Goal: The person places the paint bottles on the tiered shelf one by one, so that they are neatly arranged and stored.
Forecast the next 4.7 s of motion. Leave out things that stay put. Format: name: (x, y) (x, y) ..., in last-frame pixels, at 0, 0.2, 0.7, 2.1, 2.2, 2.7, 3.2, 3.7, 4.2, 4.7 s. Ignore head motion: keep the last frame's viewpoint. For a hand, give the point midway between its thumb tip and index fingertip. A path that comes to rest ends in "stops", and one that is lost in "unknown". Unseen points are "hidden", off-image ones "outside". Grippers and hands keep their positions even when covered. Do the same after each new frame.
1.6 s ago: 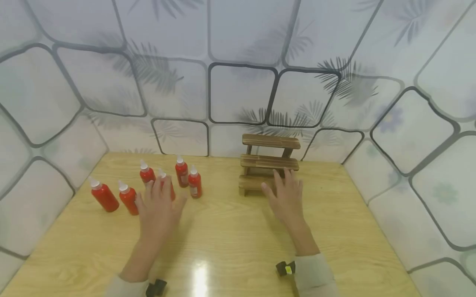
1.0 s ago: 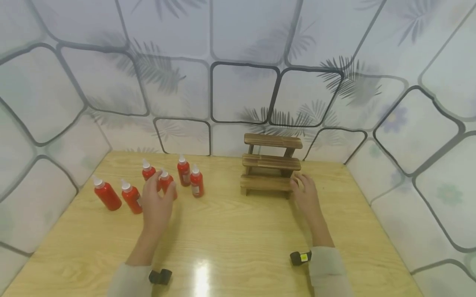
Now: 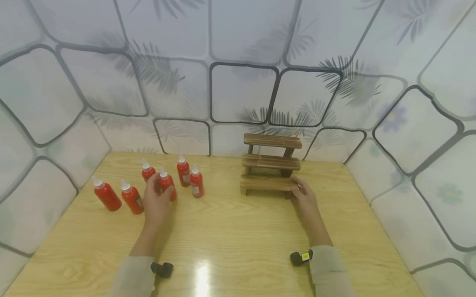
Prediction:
red paint bottle with white cap: (168, 186) (168, 186) (168, 181) (237, 142) (240, 140) (249, 130) (253, 126) stops
left hand: (166, 178) (166, 178) (167, 171) (239, 133) (242, 131) (251, 118) (256, 116) (258, 113) (247, 115) (223, 137)

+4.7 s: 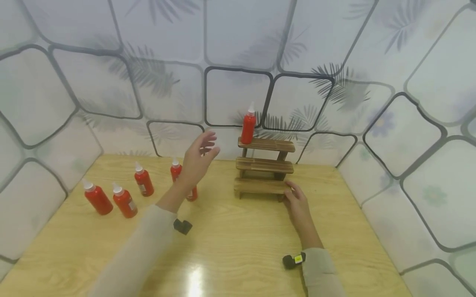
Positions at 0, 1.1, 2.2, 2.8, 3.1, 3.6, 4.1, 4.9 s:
red paint bottle with white cap: (193, 192) (193, 192) (192, 188) (198, 183) (211, 177) (237, 162) (254, 151) (269, 135)
left hand: (217, 140) (186, 175) (191, 179) (198, 173) (211, 166) (238, 151) (257, 139) (272, 125)

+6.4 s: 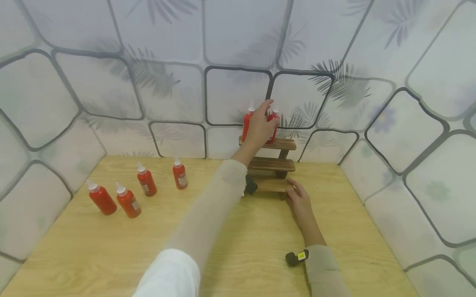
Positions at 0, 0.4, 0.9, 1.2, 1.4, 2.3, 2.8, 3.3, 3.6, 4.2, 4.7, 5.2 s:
red paint bottle with white cap: (179, 174) (179, 174) (179, 174) (179, 174) (179, 174) (179, 174) (178, 174) (179, 173) (180, 173) (189, 178) (211, 177) (241, 169)
left hand: (276, 109) (274, 110) (245, 129) (221, 143) (210, 148) (177, 163) (179, 164) (180, 165) (179, 166) (187, 167) (210, 166) (239, 159)

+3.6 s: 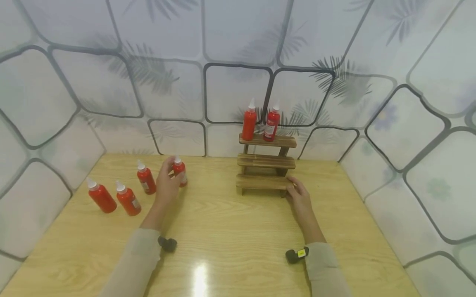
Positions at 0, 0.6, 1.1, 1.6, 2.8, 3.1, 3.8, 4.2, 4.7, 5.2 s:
red paint bottle with white cap: (180, 172) (189, 175) (209, 173) (238, 166) (286, 137) (290, 132) (293, 124) stops
left hand: (179, 164) (187, 166) (210, 164) (239, 157) (288, 127) (293, 124) (296, 118) (297, 117) stops

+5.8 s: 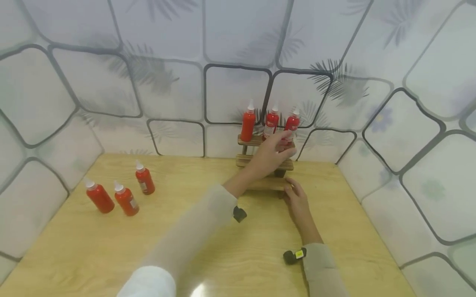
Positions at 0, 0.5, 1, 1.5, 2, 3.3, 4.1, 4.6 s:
red paint bottle with white cap: (126, 200) (126, 200) (126, 200) (126, 200) (126, 200) (128, 196) (150, 190) (184, 181)
left hand: (295, 141) (271, 173) (229, 183) (181, 185) (135, 189) (126, 186) (148, 181) (183, 173)

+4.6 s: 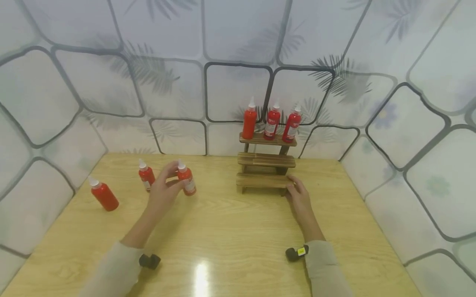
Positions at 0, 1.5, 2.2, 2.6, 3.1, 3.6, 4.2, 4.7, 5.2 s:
red paint bottle with white cap: (186, 179) (249, 144) stops
left hand: (185, 171) (252, 136) (244, 135) (226, 148) (184, 169) (147, 174) (144, 168) stops

